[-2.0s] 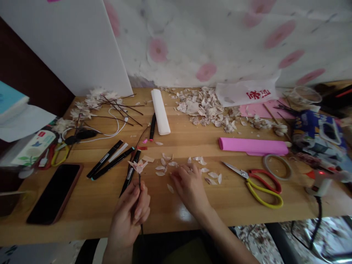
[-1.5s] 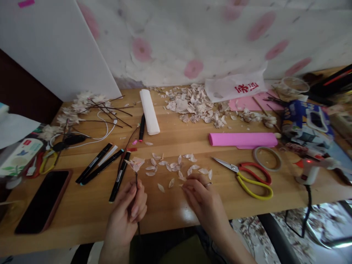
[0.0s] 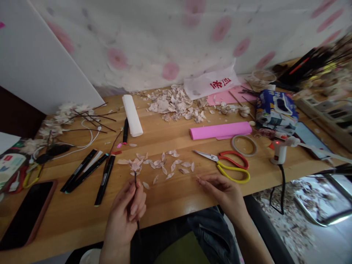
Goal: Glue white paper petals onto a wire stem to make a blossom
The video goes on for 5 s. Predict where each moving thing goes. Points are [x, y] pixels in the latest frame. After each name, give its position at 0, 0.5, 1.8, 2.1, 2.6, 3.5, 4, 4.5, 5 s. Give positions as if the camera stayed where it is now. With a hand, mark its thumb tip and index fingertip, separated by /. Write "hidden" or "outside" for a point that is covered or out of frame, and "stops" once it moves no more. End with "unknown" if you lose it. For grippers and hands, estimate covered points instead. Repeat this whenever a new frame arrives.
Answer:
paper blossom on wire stem: [135, 169] [156, 165] [182, 172] [184, 168] [184, 167] [184, 167] [179, 163] [173, 161] [177, 162]
white paper petal: [197, 178] [193, 184] [187, 170] [188, 167] [188, 165] [187, 166] hidden hidden hidden
left hand: [136, 185]/[140, 188] [154, 184]/[161, 186] [178, 192]/[186, 200] [180, 188]/[186, 194] [180, 185]/[186, 191] [181, 186]/[186, 193] [177, 181]/[182, 186] [170, 180]/[177, 187] [173, 183]/[180, 190]
right hand: [200, 181]/[199, 179] [194, 180]/[193, 174] [199, 171]/[193, 177] [200, 167]/[194, 174] [197, 165]/[197, 167] [197, 166]/[199, 168] [197, 165]/[200, 163] [186, 192]/[172, 170] [191, 194]/[176, 170]

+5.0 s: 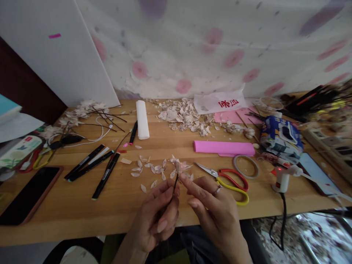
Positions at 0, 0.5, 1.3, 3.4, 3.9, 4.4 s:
paper blossom on wire stem: [179, 168] [180, 170] [179, 169] [169, 182] [186, 153] [196, 169]
left hand: [173, 187]/[178, 195] [173, 189]/[178, 198] [172, 189]/[176, 195] [153, 190]/[167, 204] [175, 173]/[187, 183] [185, 188]/[194, 199]
right hand: [188, 200]/[178, 175] [192, 206]/[181, 177] [186, 204]/[177, 175] unknown

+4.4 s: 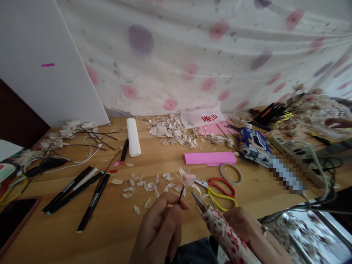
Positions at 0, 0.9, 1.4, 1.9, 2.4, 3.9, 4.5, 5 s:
paper blossom on wire stem: [186, 182] [185, 182] [181, 179] [179, 177] [163, 167] [113, 185] [115, 184] [103, 186]
white hot glue gun: hidden [222, 231] [215, 225] [217, 223] [282, 199] [267, 189] stops
left hand: [178, 201]/[187, 211] [177, 198]/[185, 211] [174, 194]/[184, 207] [172, 193]/[178, 207] [161, 182]/[166, 190] [114, 202]/[118, 203] [116, 199]/[119, 202] [105, 200]/[109, 204]

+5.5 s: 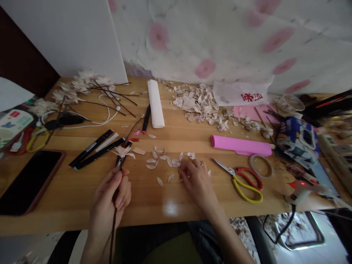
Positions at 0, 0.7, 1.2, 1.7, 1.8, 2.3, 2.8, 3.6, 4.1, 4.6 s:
paper blossom on wire stem: [122, 154] [130, 153] [203, 159] [241, 177] [241, 178] [244, 180] [237, 176] [234, 172] [233, 172] [228, 171]
white paper petal: hidden [197, 172] [254, 206] [261, 195] [261, 193] [254, 188] [255, 187] hidden hidden hidden
left hand: [125, 170]/[129, 174] [134, 170]/[138, 174] [200, 181]/[200, 187] [240, 206]/[233, 211] [242, 209]/[235, 214] [251, 215]/[235, 216] [235, 204]/[231, 210] [229, 202]/[237, 212] [231, 202]/[237, 212] [223, 200]/[231, 209]
right hand: [182, 169]/[181, 172] [198, 170]/[196, 172] [244, 199]/[265, 213] [262, 191]/[271, 201] [260, 190]/[271, 201] [254, 185]/[266, 196] [257, 186]/[270, 194] [252, 197]/[246, 183] [255, 198]/[247, 184] [251, 200]/[245, 186]

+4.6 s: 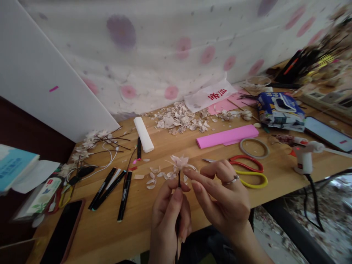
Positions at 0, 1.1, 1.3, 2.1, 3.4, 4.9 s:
paper blossom on wire stem: [179, 164] [180, 163] [181, 163] [167, 158] [176, 163] [174, 165]
left hand: [179, 186]/[189, 192] [178, 186]/[190, 191] [180, 185]/[190, 190] [167, 177]/[177, 181] [173, 184]/[182, 186] [170, 188]/[181, 192]
right hand: [197, 178]/[184, 169] [198, 177]/[183, 169] [196, 176]/[183, 170] [199, 177]/[187, 177] [190, 186]/[177, 169] [188, 186]/[173, 169]

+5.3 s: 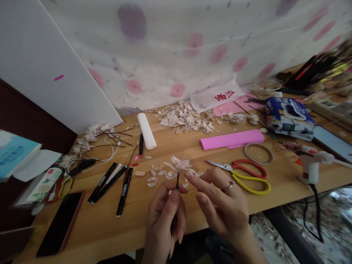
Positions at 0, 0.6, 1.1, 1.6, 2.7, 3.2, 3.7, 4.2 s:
paper blossom on wire stem: [179, 167] [179, 167] [176, 163] [191, 171] [198, 187] [199, 187] [195, 177] [190, 172]
left hand: [175, 189]/[186, 194] [175, 191]/[187, 196] [176, 184]/[186, 193] [188, 189]/[201, 199] [196, 204]/[213, 218] [197, 203]/[209, 221] [193, 198]/[206, 211] [188, 195]/[197, 208]
right hand: [197, 191]/[183, 174] [197, 192]/[182, 175] [193, 185]/[184, 178] [201, 177]/[207, 179] [196, 192]/[206, 203] [207, 192]/[210, 205] [197, 186]/[199, 194] [194, 188]/[192, 189]

